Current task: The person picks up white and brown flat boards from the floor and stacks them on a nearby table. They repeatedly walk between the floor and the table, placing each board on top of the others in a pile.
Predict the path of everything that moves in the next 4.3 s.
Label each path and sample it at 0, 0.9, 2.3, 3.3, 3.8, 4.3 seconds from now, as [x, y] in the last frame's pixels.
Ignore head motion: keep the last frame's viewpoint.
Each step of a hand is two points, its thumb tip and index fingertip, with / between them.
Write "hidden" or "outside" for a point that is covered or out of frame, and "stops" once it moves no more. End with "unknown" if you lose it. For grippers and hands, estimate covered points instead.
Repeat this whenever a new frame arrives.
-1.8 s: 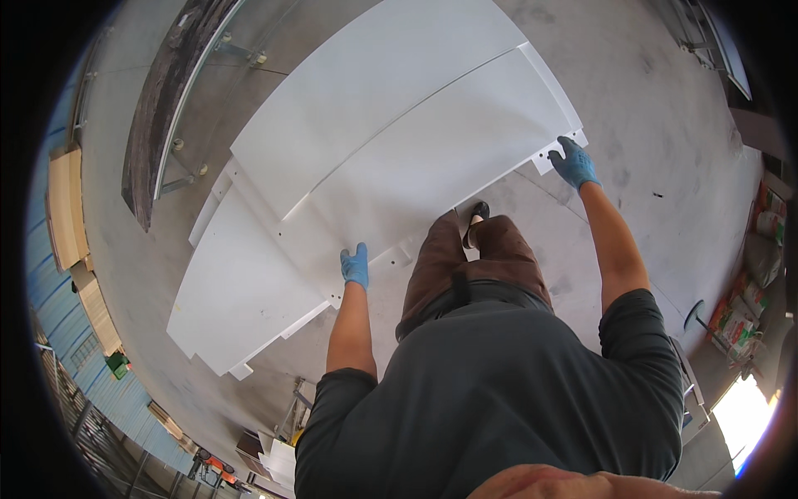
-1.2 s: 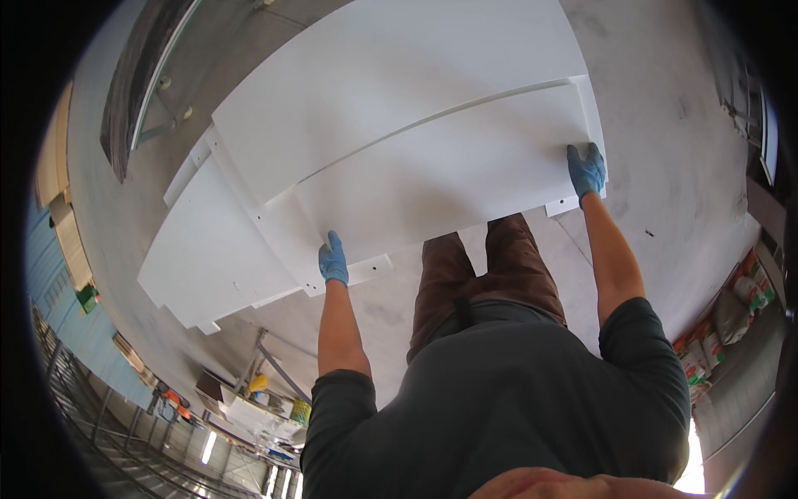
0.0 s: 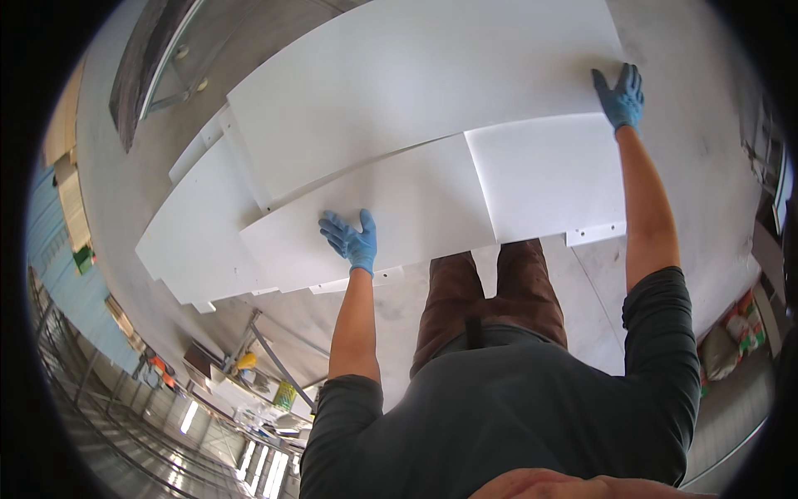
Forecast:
narrow plain white board: [377, 215] [370, 212] [311, 235] stops
wide plain white board: [411, 77] [344, 99] [274, 137] stops
large white board with notched corner: [546, 175] [546, 175] [546, 175] [505, 121] [536, 131] [552, 135]
left hand: [367, 212]/[326, 211] [366, 213]/[326, 216] [297, 239]/[280, 254] [478, 209]/[425, 189] [448, 184]/[412, 187] [432, 169]/[444, 190]
right hand: [594, 70]/[628, 63] [425, 78]/[460, 51] [380, 227]/[377, 195] [633, 133]/[630, 143] [660, 146]/[656, 151] [679, 153]/[674, 161]

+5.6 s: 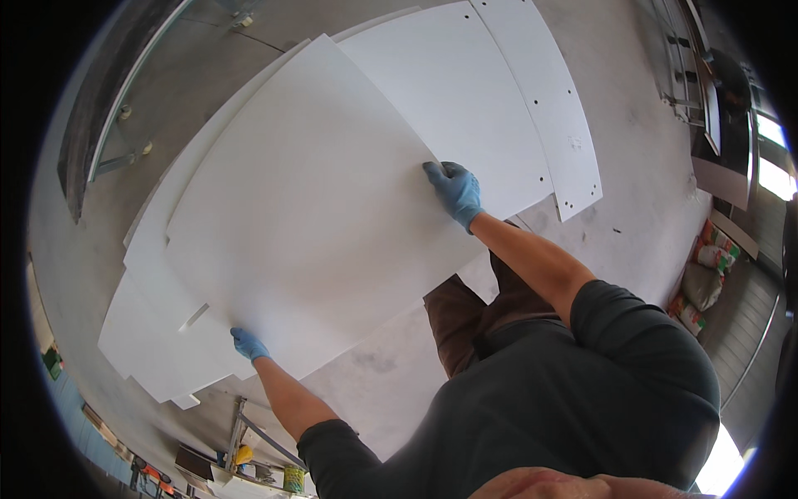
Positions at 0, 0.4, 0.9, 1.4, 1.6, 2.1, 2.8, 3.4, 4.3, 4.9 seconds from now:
large white board with notched corner: [305, 206] [290, 216] [258, 233] stops
narrow white drilled board with label: [551, 100] [551, 100] [531, 97] [558, 89] [563, 87] [508, 92] [476, 137] [469, 137] [469, 134] [453, 98]
wide white drilled board with label: hidden hidden hidden hidden hidden [556, 83] [525, 93] [523, 98] [532, 112] [596, 147]
left hand: [230, 325]/[246, 328] [210, 319]/[206, 314] [455, 189]/[451, 177] [539, 143]/[533, 151] [534, 127]/[538, 141] [434, 168]/[424, 161] [436, 181]/[434, 185] [429, 177]/[422, 182] [437, 184]/[431, 211] [563, 176]/[553, 178]
right hand: [428, 166]/[435, 177] [407, 196]/[416, 201] [577, 155]/[590, 154] [595, 151]/[590, 158] [601, 158]/[598, 166] [559, 183]/[547, 183] [571, 171]/[561, 176] [589, 169]/[580, 171] [586, 109]/[581, 120] [630, 175]/[622, 186]

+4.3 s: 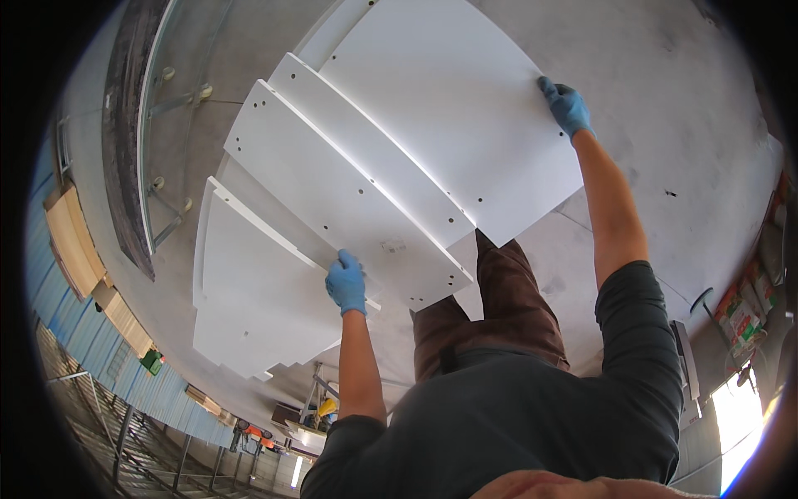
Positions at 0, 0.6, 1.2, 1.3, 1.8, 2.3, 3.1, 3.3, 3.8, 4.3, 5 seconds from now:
narrow white drilled board with label: [343, 206] [288, 210] [288, 210] [288, 210] [288, 210] [288, 210] hidden hidden hidden hidden hidden
wide white drilled board with label: [455, 112] [551, 143] [481, 120] [392, 178] [285, 401] [319, 452] [304, 468] [296, 471] [263, 465] [274, 453] [263, 432]
left hand: [345, 246]/[354, 263] [505, 192]/[506, 188] [389, 258]/[391, 243] [326, 326]/[343, 308] [325, 432]/[331, 416] [311, 419]/[302, 406] [291, 451]/[284, 443] [287, 454]/[281, 447] [287, 470]/[286, 465] [293, 460]/[291, 453] [272, 442]/[273, 438]
right hand: [540, 78]/[549, 89] [638, 160]/[631, 173] [648, 171]/[620, 183] [637, 185]/[608, 201] [328, 417]/[332, 408] [357, 474]/[340, 476] [313, 469]/[307, 471] [300, 466]/[295, 469] [255, 457]/[254, 459] [255, 447]/[256, 445] [243, 424]/[241, 420]

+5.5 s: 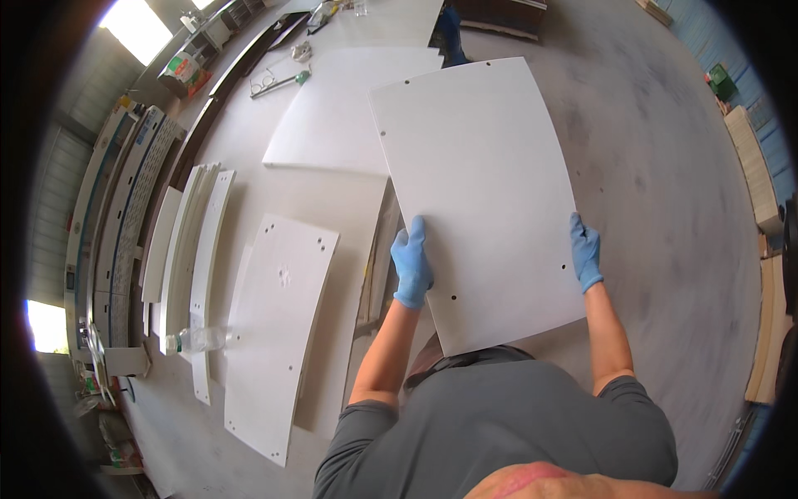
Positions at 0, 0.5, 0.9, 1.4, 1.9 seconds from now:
wide white drilled board with label: [480, 200] [532, 86] [518, 39] [468, 20] [439, 12]
left hand: [416, 217]/[424, 232] [499, 93]/[504, 103] [513, 61]/[512, 58] [477, 48]/[474, 38] [458, 20]/[461, 22]
right hand: [574, 214]/[578, 240] [602, 99]/[609, 121] [562, 28]/[574, 43] outside/[501, 7] outside

